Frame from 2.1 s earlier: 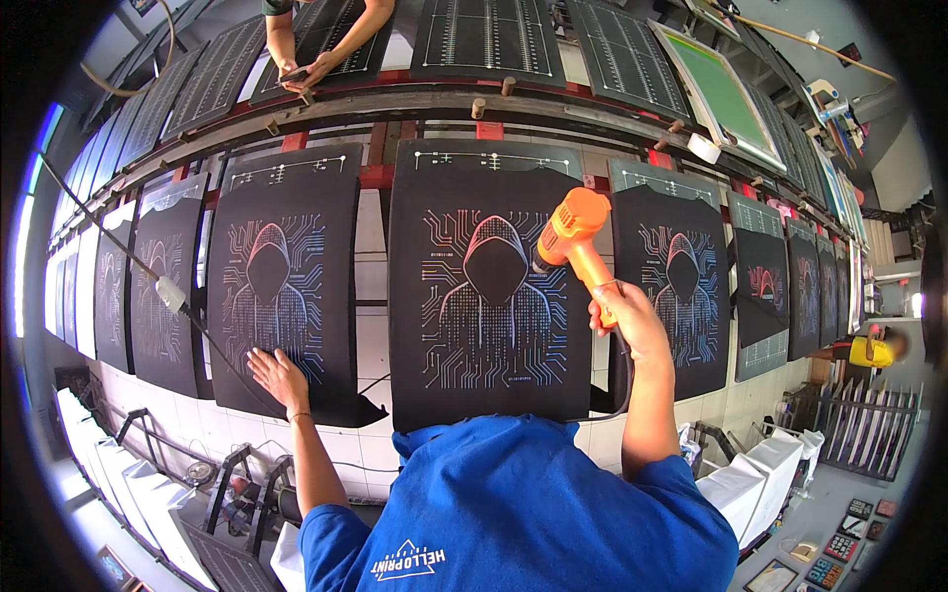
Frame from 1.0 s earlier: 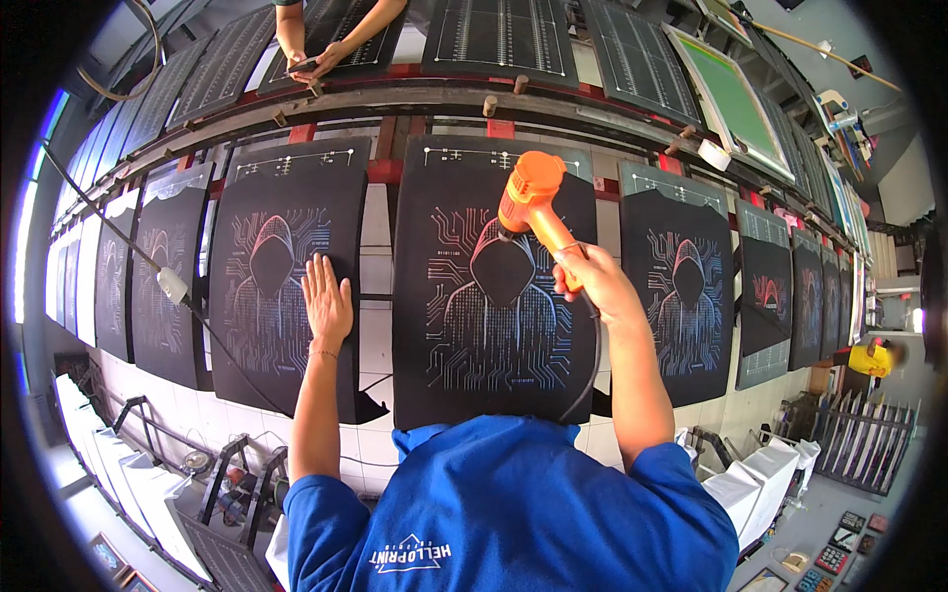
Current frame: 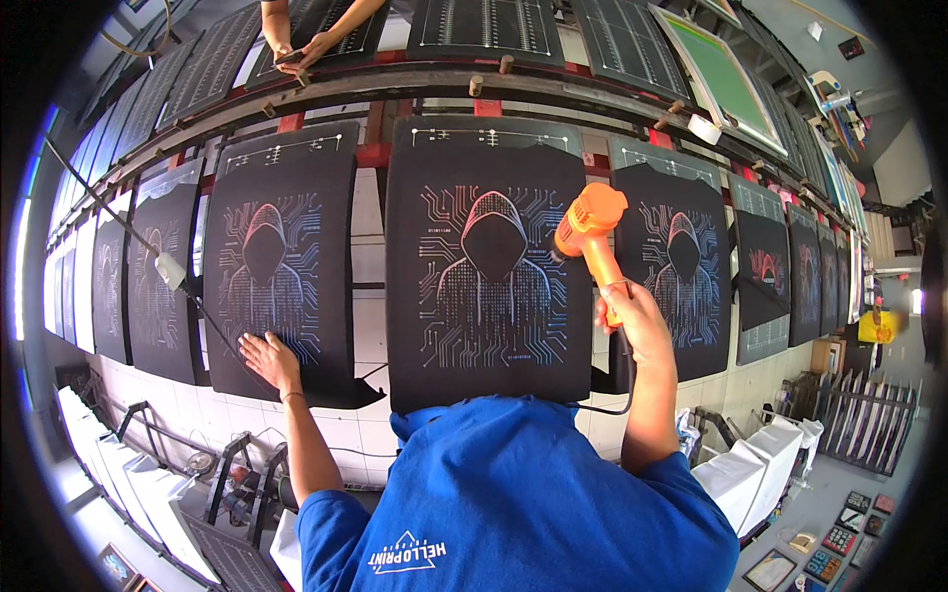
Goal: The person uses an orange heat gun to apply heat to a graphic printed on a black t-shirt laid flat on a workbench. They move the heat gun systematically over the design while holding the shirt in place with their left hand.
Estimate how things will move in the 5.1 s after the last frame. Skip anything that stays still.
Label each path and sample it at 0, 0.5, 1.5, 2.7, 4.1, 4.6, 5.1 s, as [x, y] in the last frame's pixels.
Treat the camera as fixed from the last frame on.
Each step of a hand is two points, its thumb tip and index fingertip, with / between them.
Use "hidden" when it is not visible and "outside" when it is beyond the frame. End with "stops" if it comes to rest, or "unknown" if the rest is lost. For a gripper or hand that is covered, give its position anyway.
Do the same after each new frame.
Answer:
orange heat gun: [594, 234] [578, 245] [582, 254] [514, 276] [509, 299] [613, 307] [544, 310]
left hand: [269, 335]/[246, 334] [272, 336]/[250, 339] [331, 332]/[304, 319] [370, 302]/[341, 273] [368, 302]/[340, 273] unknown
right hand: [609, 286]/[603, 292] [598, 302]/[594, 308] [588, 312]/[583, 315] [530, 336]/[526, 339] [531, 362]/[528, 364] [611, 358]/[605, 360] [560, 370]/[553, 371]

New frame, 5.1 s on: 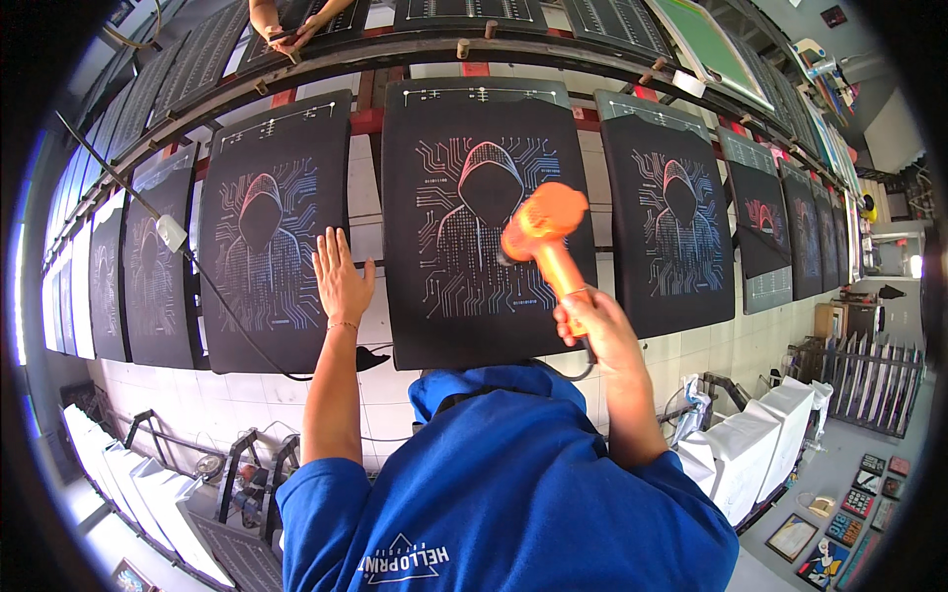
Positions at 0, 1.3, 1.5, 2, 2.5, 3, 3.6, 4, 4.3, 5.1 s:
orange heat gun: [547, 237] [545, 254] [539, 259] [599, 251] [609, 270] [589, 247] [610, 291] [585, 294] [574, 274] [553, 281]
right hand: [569, 296]/[562, 302] [569, 318]/[562, 321] [566, 320]/[559, 323] [610, 309]/[603, 314] [618, 329]/[612, 331] [605, 305]/[598, 312] [619, 351]/[614, 352] [602, 354]/[597, 357] [592, 339]/[588, 341] [572, 346]/[570, 348]

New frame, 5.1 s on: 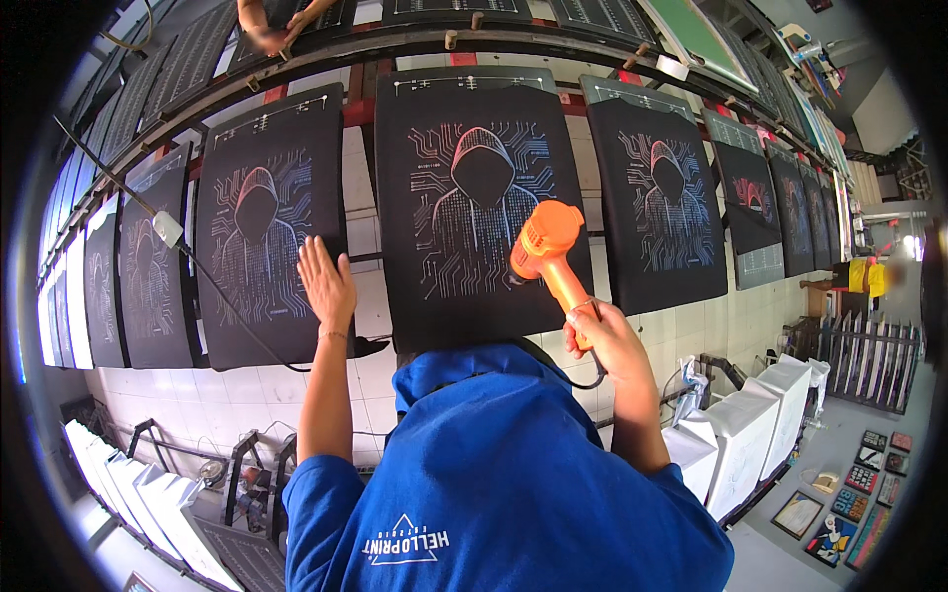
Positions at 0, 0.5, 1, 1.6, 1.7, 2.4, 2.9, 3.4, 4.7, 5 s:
orange heat gun: [547, 253] [537, 268] [513, 263] [470, 268] [471, 260] [432, 252] [421, 210] [482, 223] [596, 255] [692, 273]
left hand: [340, 258]/[312, 240] [285, 303]/[259, 301] [277, 302]/[251, 302] unknown
right hand: [569, 315]/[567, 318] [564, 328]/[559, 331] [540, 326]/[537, 327] [510, 326]/[508, 328] [502, 324]/[500, 326] [467, 319]/[465, 313] [454, 271]/[457, 272] [508, 284]/[507, 288] [610, 320]/[597, 306] [690, 327]/[677, 317]

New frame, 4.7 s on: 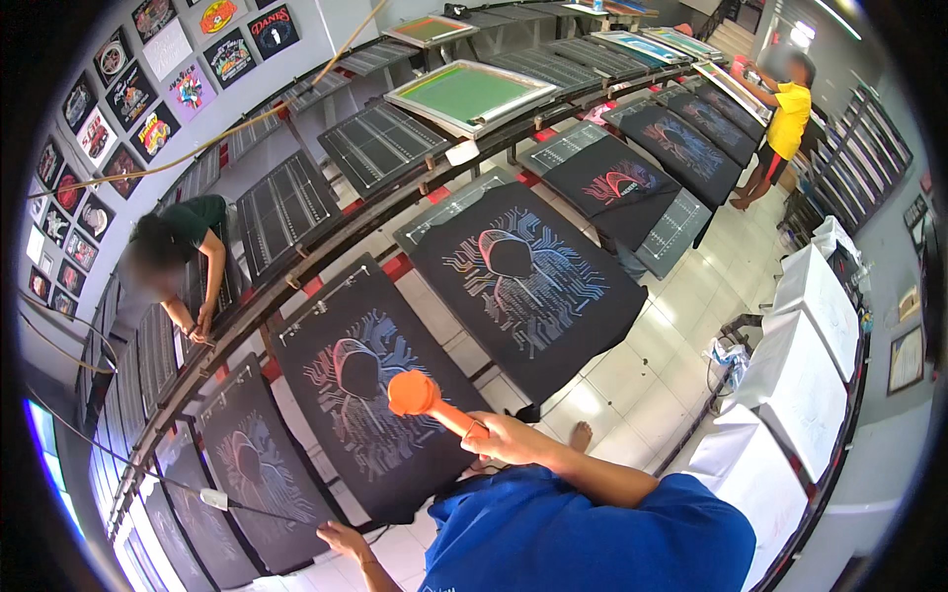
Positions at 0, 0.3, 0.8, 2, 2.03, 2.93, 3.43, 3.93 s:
orange heat gun: [427, 403] [547, 340] [555, 213] [500, 181] [503, 182] [513, 187] [521, 169] [535, 176]
left hand: [325, 528]/[323, 529] [393, 493]/[384, 495] [431, 452]/[420, 460] [434, 461]/[424, 473] stops
right hand: [466, 444]/[463, 434] [573, 389]/[564, 385] [587, 244]/[584, 249] [531, 196]/[534, 204] [532, 194]/[536, 203] [544, 198]/[548, 206] [545, 185]/[547, 194] [563, 190]/[566, 199]

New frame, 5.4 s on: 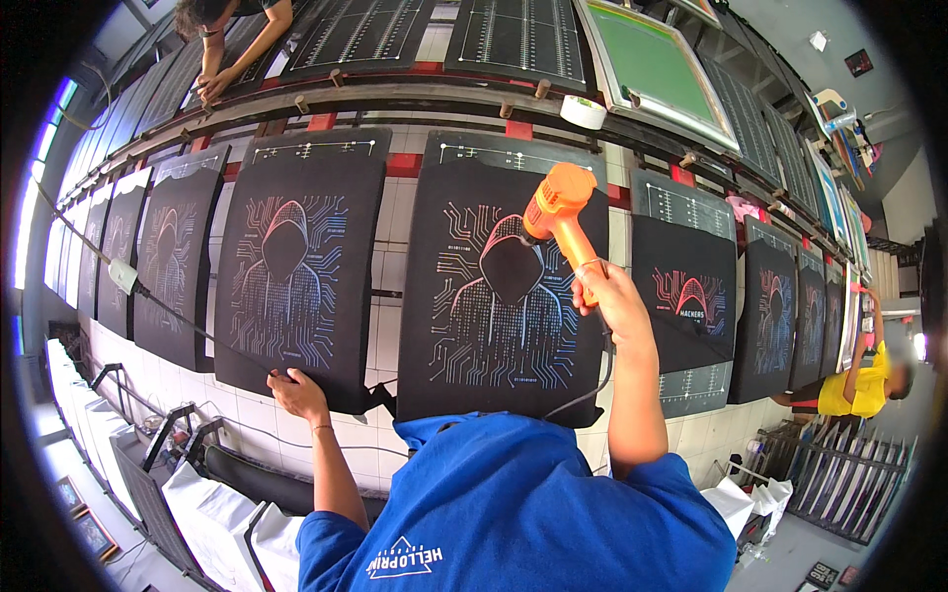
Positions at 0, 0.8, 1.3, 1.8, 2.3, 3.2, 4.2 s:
orange heat gun: [560, 213] [584, 255] [620, 258] [615, 289] [586, 236] [587, 289] [518, 316]
right hand: [580, 269]/[577, 277] [597, 314]/[590, 320] [620, 311]/[614, 318] [623, 344]/[616, 347] [590, 297]/[583, 302] [592, 349]/[585, 353] [537, 379]/[534, 381]

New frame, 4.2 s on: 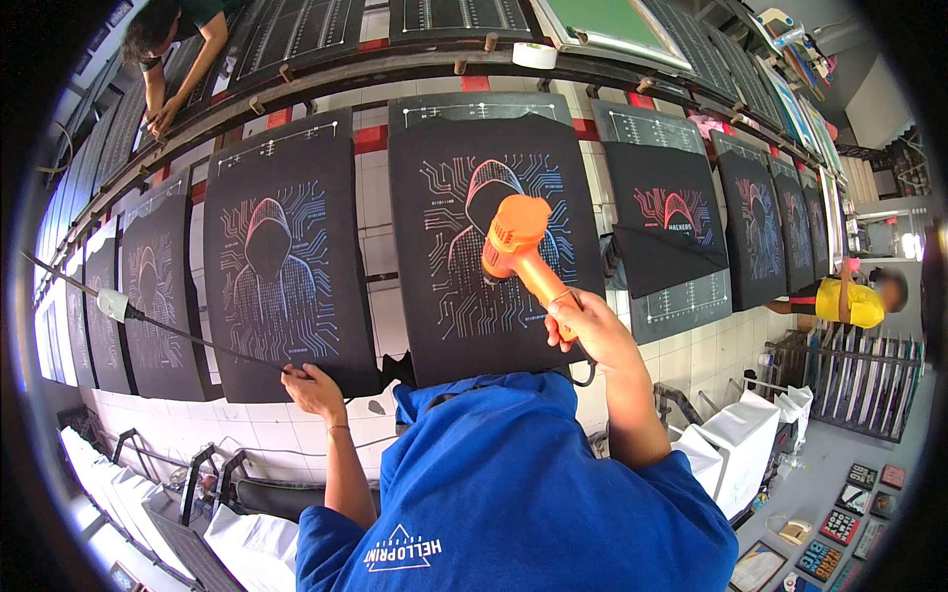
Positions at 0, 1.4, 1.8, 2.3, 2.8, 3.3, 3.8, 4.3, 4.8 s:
orange heat gun: [518, 246] [580, 207] [589, 213] [596, 233] [608, 250] [561, 254] [524, 264] [620, 267] [521, 275]
right hand: [552, 302]/[548, 308] [592, 266]/[586, 274] [602, 266]/[595, 276] [611, 285]/[603, 291] [603, 306]/[599, 309] [577, 316]/[573, 318] [549, 328]/[545, 331] [618, 317]/[612, 320] [549, 337]/[544, 338]

